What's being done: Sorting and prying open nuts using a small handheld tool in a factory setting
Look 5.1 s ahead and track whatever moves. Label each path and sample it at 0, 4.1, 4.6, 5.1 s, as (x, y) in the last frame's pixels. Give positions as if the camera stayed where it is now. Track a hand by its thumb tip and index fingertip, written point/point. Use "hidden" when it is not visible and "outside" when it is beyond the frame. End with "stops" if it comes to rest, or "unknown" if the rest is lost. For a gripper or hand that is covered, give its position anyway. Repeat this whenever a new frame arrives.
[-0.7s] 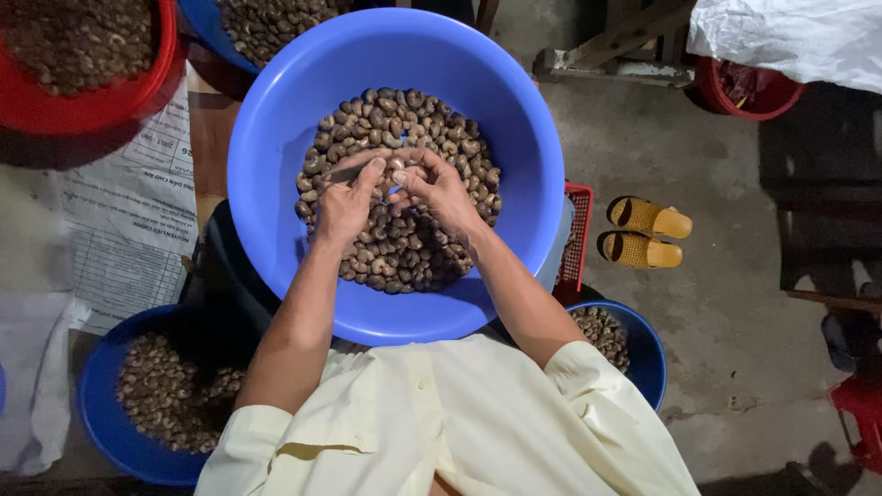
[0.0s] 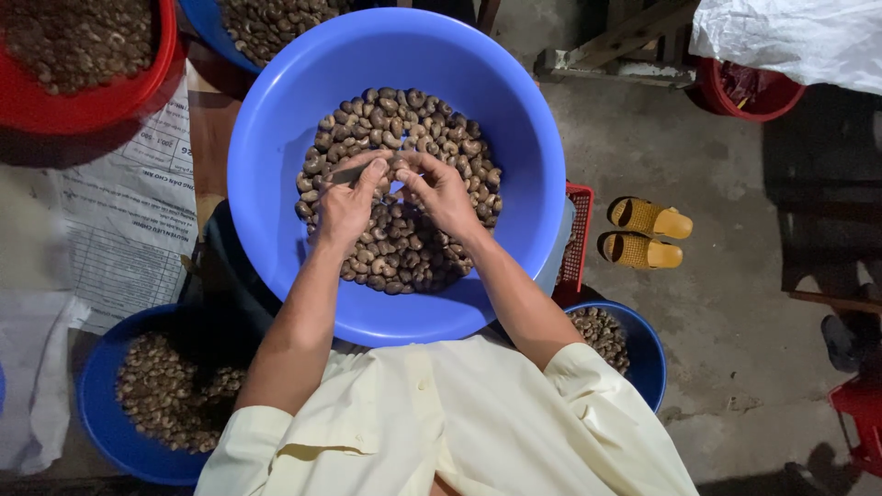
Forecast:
small flat metal blade: (347, 175) (382, 183) stops
left hand: (383, 161)/(390, 153) (396, 176)/(399, 172) stops

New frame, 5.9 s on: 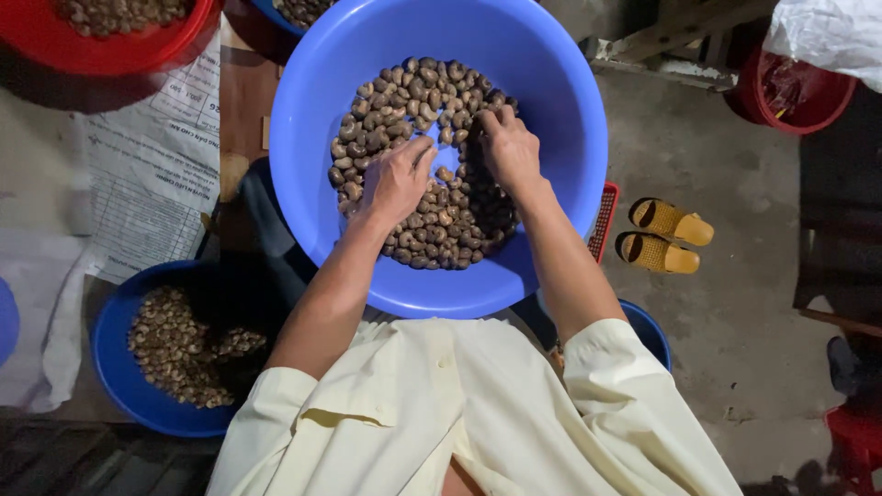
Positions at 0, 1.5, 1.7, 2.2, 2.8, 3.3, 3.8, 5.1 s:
small flat metal blade: (418, 157) (397, 148) (397, 149) (400, 149) (383, 141) (385, 144) stops
left hand: (433, 151)/(433, 143) (429, 134)/(436, 124) (426, 133)/(435, 124) (433, 133)/(441, 124) (419, 130)/(431, 118) (422, 131)/(433, 120) (423, 130)/(435, 118) (431, 129)/(441, 118)
right hand: (482, 141)/(482, 119) (441, 139)/(441, 135) (440, 140)/(441, 137) (443, 137)/(445, 133) (444, 136)/(448, 137) (444, 135)/(446, 138) (447, 134)/(446, 138) (454, 129)/(457, 141)

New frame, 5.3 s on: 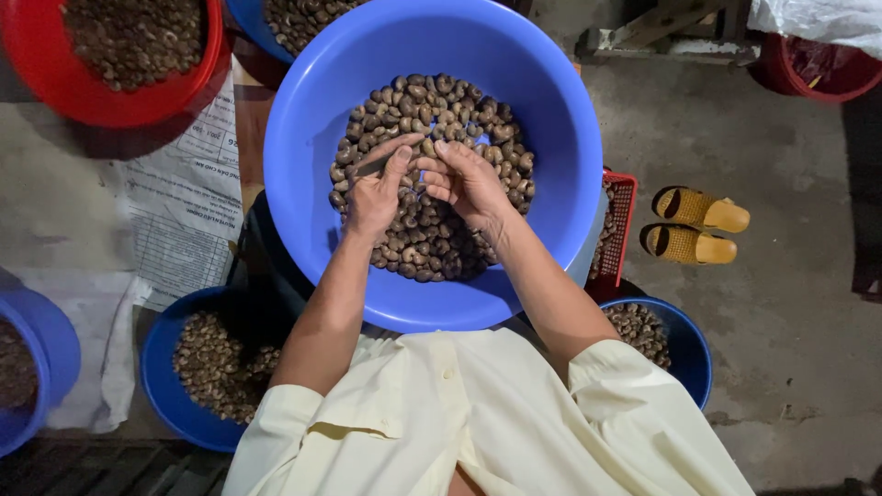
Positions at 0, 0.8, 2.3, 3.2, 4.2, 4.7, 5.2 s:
small flat metal blade: (373, 167) (382, 166) (405, 169) (404, 170) (377, 165) stops
left hand: (406, 146)/(417, 133) (414, 151)/(425, 141) (423, 160)/(431, 156) (419, 161)/(423, 152) (411, 149)/(424, 140) stops
right hand: (438, 144)/(443, 155) (433, 157)/(439, 148) (638, 303)/(646, 300) (484, 137)/(491, 130) (426, 164)/(429, 145) (425, 163)/(428, 132) (428, 160)/(434, 138)

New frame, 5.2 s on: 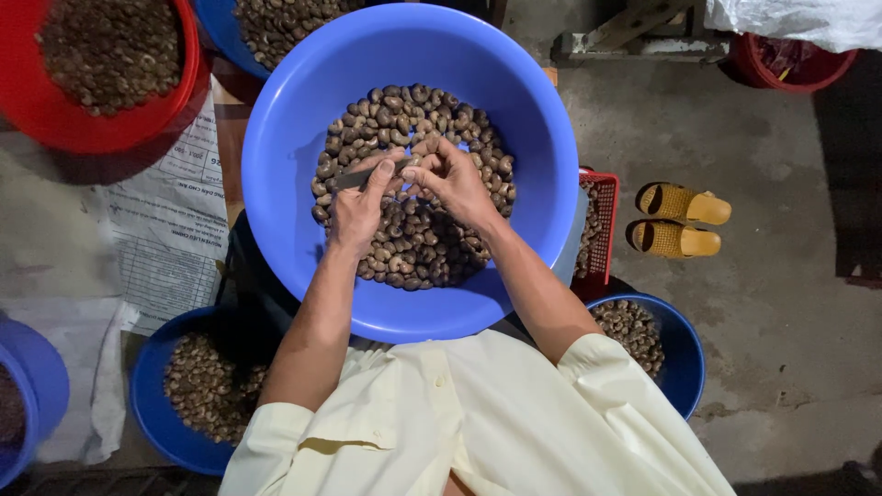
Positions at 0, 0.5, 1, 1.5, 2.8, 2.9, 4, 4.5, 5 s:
brown cashew nut: (408, 163) (408, 162) (405, 166) (404, 166) (409, 160) (409, 160) (414, 164) (415, 165) (507, 187)
right hand: (407, 171)/(412, 150) (407, 174)/(417, 151) (405, 179)/(415, 160) (403, 175)/(405, 161) (408, 168)/(405, 146) (410, 168)/(407, 144) (411, 172)/(421, 150) (406, 174)/(412, 153) (512, 178)/(517, 166)

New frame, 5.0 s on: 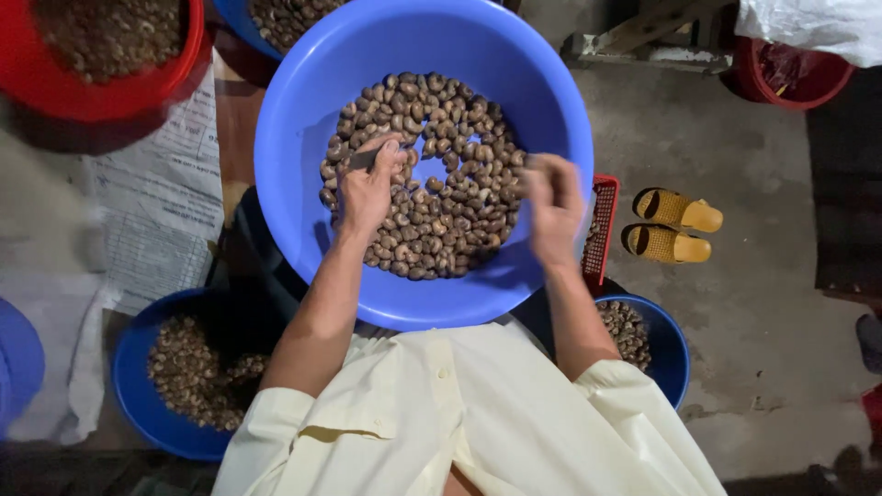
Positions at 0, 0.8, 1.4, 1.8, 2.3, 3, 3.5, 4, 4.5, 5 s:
small flat metal blade: (364, 160) (376, 160) (376, 162) (386, 163) (373, 168) (361, 158) stops
left hand: (392, 144)/(399, 137) (403, 147)/(409, 142) (399, 151)/(407, 146) (403, 157)/(412, 154) (396, 141)/(407, 127) stops
right hand: (530, 170)/(536, 158) (636, 309)/(633, 317) (507, 157)/(510, 146) (504, 164)/(506, 158) (430, 134)/(424, 134) (415, 146)/(414, 138) (416, 144)/(415, 137) (419, 138)/(419, 136) stops

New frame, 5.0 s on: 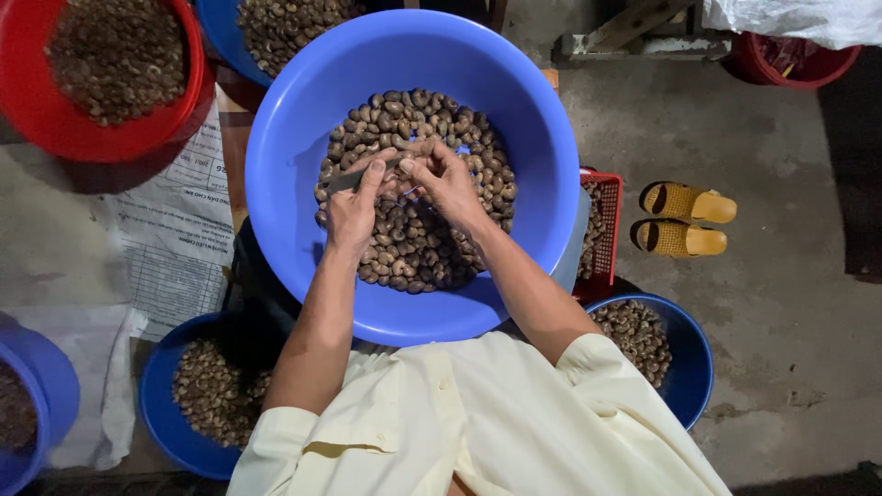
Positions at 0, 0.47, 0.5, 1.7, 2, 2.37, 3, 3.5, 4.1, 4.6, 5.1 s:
small flat metal blade: (346, 180) (343, 180) (344, 180) (351, 182) (348, 179) (356, 182) (367, 181) (376, 184) (384, 186) (372, 189) (354, 182)
brown cashew nut: (398, 160) (398, 161) (399, 161) (406, 164) (425, 149) (648, 201) hidden hidden hidden hidden hidden
left hand: (378, 162)/(389, 151) (375, 160)/(389, 150) (376, 161)/(390, 150) (381, 160)/(392, 149) (372, 160)/(385, 148) (384, 163)/(394, 156) (394, 167)/(401, 161) (395, 173)/(401, 164) (395, 173)/(400, 165) (402, 165)/(408, 153) (385, 162)/(398, 150)
right hand: (403, 162)/(405, 148) (402, 162)/(404, 149) (401, 161)/(404, 150) (413, 152)/(409, 165) (431, 149)/(429, 148) (649, 198)/(649, 201) (636, 317)/(640, 328) (500, 145)/(503, 124) (457, 142)/(458, 124) (404, 172)/(401, 166) (407, 165)/(403, 144)

